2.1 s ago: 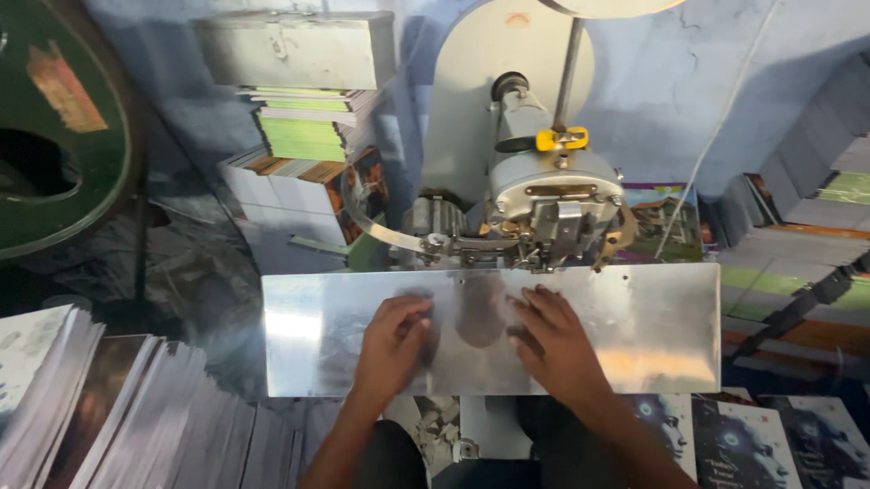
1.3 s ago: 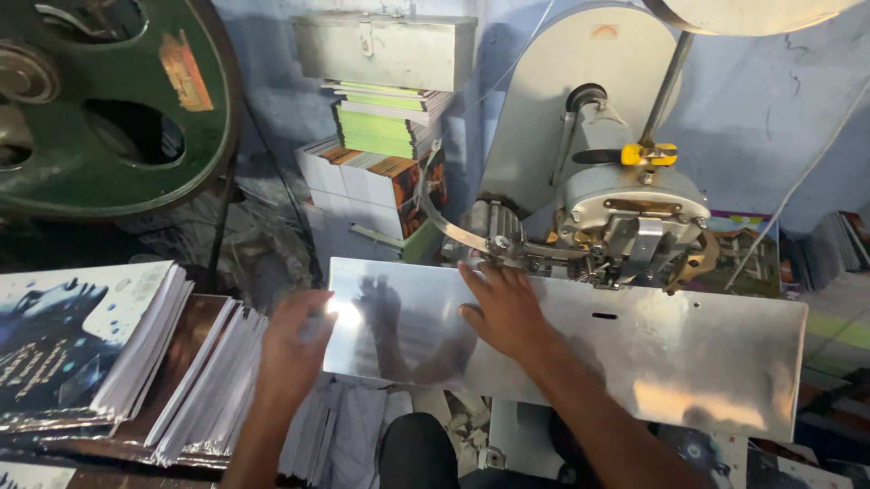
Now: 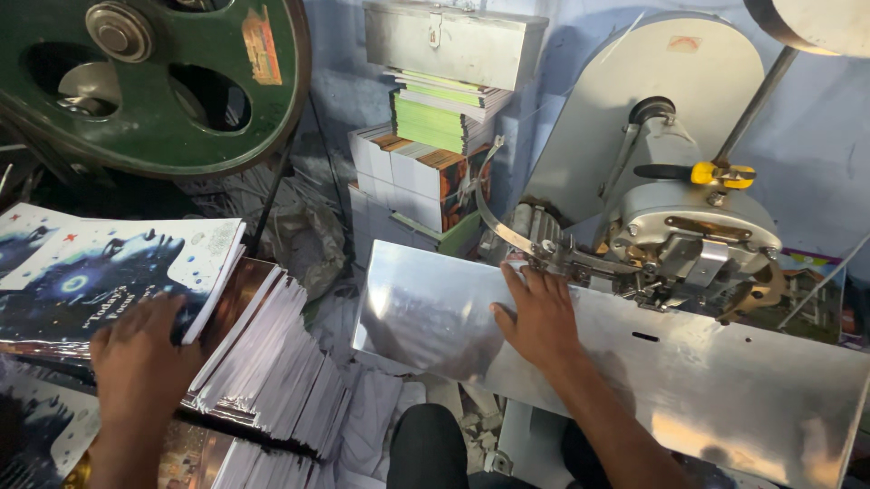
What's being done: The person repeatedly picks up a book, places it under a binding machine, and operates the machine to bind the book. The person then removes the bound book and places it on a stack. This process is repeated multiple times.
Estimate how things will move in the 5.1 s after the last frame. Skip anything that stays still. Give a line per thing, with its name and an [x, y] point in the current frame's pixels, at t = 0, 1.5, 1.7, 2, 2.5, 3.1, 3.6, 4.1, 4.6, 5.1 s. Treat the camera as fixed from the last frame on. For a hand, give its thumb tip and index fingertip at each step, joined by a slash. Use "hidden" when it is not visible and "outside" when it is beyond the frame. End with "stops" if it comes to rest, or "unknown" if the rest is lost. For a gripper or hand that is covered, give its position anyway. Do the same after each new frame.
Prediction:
notebook with blue face cover: [116, 283] [294, 295] [373, 299] [453, 318] [498, 332] [510, 333] [508, 337] [518, 335] [508, 337] [491, 334]
left hand: [188, 338]/[174, 295] [404, 395]/[372, 347] [397, 341]/[381, 313] [403, 281]/[384, 236] [444, 291]/[434, 253] [452, 294]/[443, 260] [450, 300]/[441, 263] [460, 301]/[445, 267] [389, 293]/[386, 294] [378, 356]/[383, 325]
right hand: [495, 308]/[506, 264] [385, 310]/[378, 297] [441, 315]/[432, 297] [503, 338]/[492, 316] [540, 355]/[530, 336] [549, 358]/[538, 341] [545, 362]/[535, 344] [550, 362]/[539, 345] [556, 362]/[547, 343] [547, 360]/[535, 345]

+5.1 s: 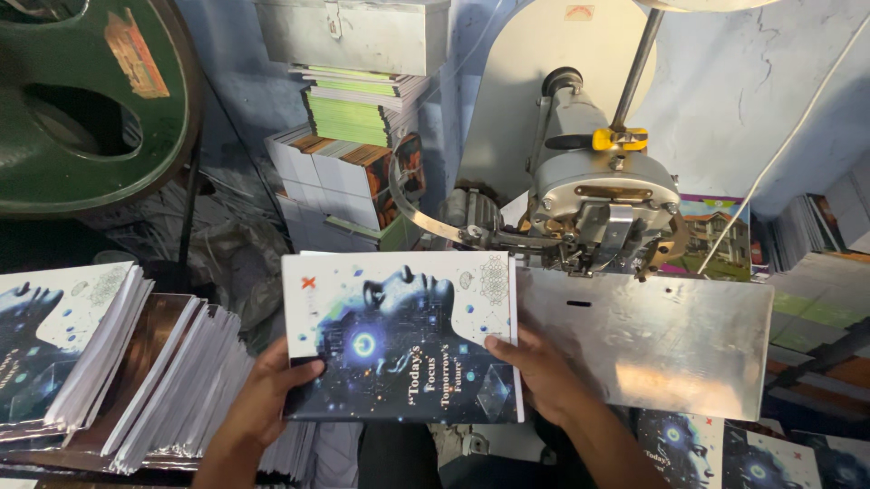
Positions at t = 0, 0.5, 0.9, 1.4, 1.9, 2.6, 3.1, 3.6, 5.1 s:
notebook with blue face cover: [404, 337] [353, 319] [332, 328] [286, 309] [338, 300] [387, 318] [415, 327] [449, 330] [509, 330]
left hand: [321, 369]/[323, 335] [276, 365]/[284, 338] [232, 368]/[243, 339] [131, 312]/[183, 328] [232, 277]/[245, 269] [313, 276]/[314, 277] [345, 277]/[340, 288] [379, 281]/[367, 294] [438, 283]/[424, 292]
right hand: [492, 342]/[481, 328] [486, 382]/[462, 344] [457, 395]/[444, 377] [404, 371]/[392, 359] [437, 304]/[425, 287] [467, 289]/[476, 306] [499, 289]/[505, 301] [536, 296]/[541, 307] [595, 302]/[608, 261]

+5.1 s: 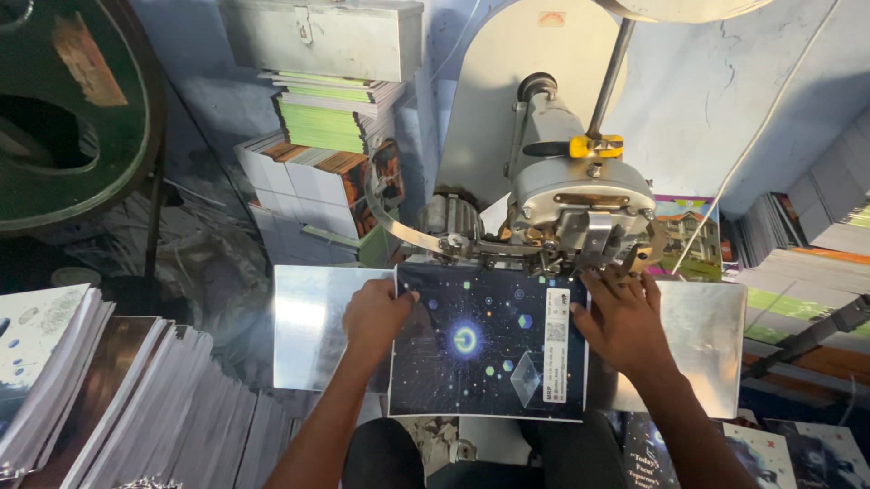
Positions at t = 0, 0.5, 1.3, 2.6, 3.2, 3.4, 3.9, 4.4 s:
notebook with blue face cover: [489, 341] [494, 340] [528, 343] [588, 353] [618, 353] [624, 355] [628, 353] [631, 351]
left hand: [416, 295]/[402, 304] [420, 293]/[406, 302] [457, 296]/[435, 308] [512, 304]/[491, 307] [529, 318]/[507, 338] [536, 319]/[518, 337] [539, 315]/[522, 336] [544, 325]/[523, 338]
right hand: [573, 309]/[585, 268] [579, 308]/[589, 267] [572, 305]/[587, 263] [567, 302]/[580, 282] [594, 300]/[608, 271] [597, 300]/[612, 280] [603, 300]/[616, 283] [634, 330]/[638, 267]

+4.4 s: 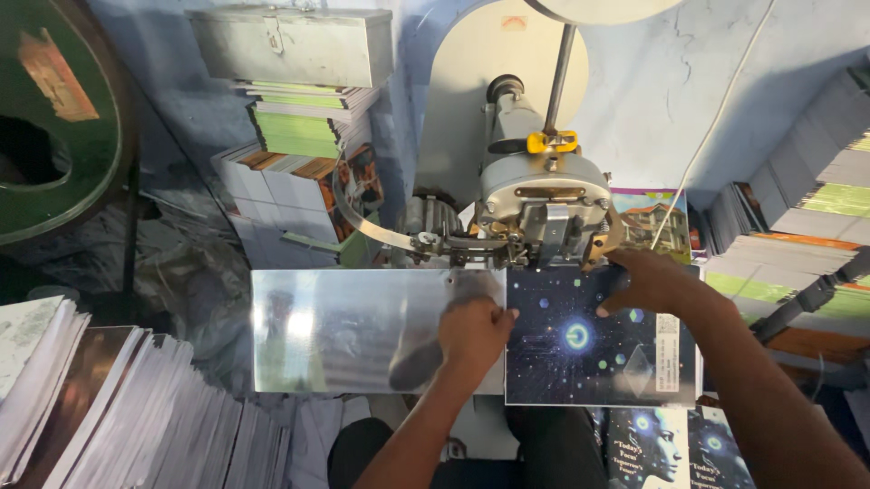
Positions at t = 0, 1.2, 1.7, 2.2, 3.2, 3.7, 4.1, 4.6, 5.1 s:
notebook with blue face cover: [602, 336] [819, 368] [814, 323] [802, 317] outside [835, 385] [732, 466] stops
left hand: [518, 314]/[499, 328] [762, 338]/[745, 330] [718, 303]/[715, 288] [698, 308]/[700, 300] [669, 336]/[652, 314] [632, 334]/[614, 317] [626, 338]/[616, 321] [611, 330]/[608, 310] [532, 329]/[529, 305]
right hand: [606, 315]/[608, 255] [794, 375]/[780, 341] [715, 395]/[750, 334] [796, 406]/[785, 386] outside [805, 487]/[829, 458] outside [736, 390]/[761, 375] [651, 343]/[671, 311]

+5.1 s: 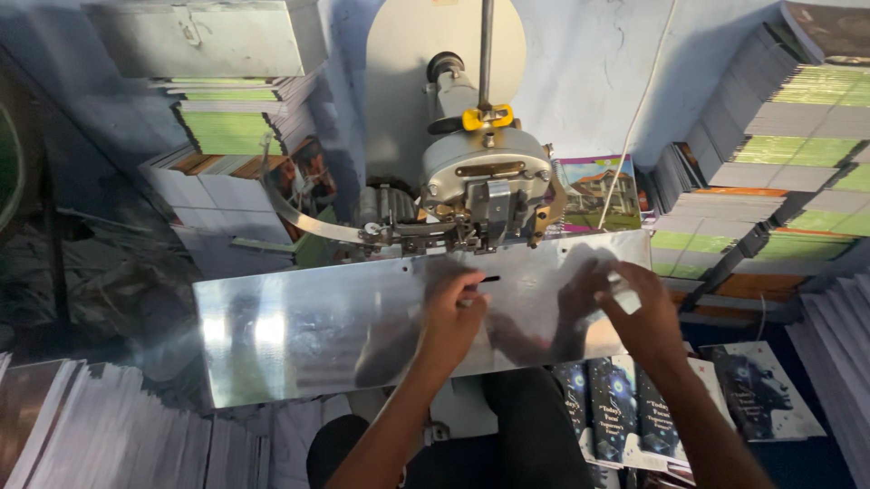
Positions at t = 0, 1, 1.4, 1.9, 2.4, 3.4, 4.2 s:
left hand: [485, 300]/[480, 277] [362, 308]/[353, 286] [285, 327]/[272, 305] [7, 418]/outside outside outside/[37, 464] [114, 473]/[105, 443]
right hand: [598, 299]/[614, 266] [408, 301]/[397, 266] [371, 299]/[367, 251] [371, 302]/[367, 254] [369, 303]/[365, 255] [174, 394]/[188, 401] [183, 396]/[175, 380]

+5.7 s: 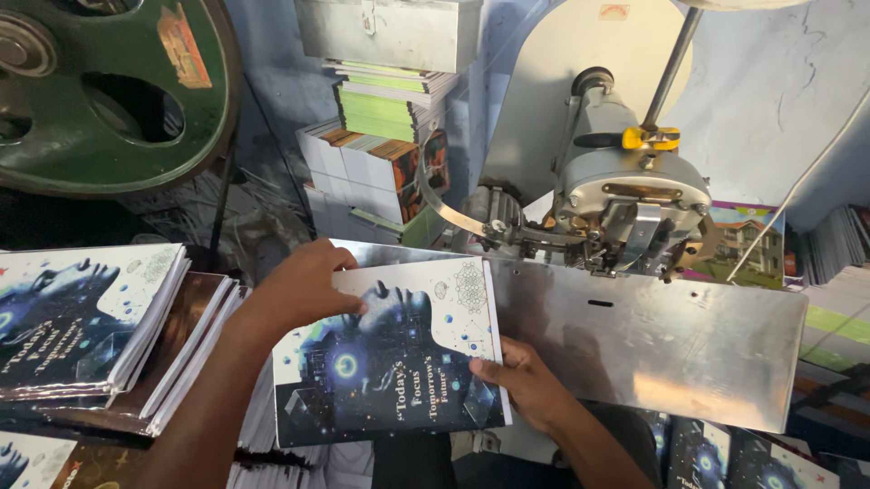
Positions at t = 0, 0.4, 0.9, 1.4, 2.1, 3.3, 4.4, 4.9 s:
notebook with blue face cover: [390, 353] [399, 347] [402, 344] [404, 334] [345, 323] [378, 301] [465, 325] [501, 330]
left hand: [359, 310]/[350, 275] [367, 305]/[358, 272] [318, 292]/[306, 275] [311, 373]/[324, 349] [263, 384]/[271, 356] [266, 232]/[288, 247] [383, 267]/[380, 268] [418, 273]/[410, 274]
right hand: [474, 364]/[458, 345] [482, 358]/[467, 340] [489, 359]/[476, 341] [492, 353]/[478, 332] [461, 409]/[445, 361] [461, 296]/[448, 297] [552, 294]/[555, 301] [588, 296]/[592, 310]

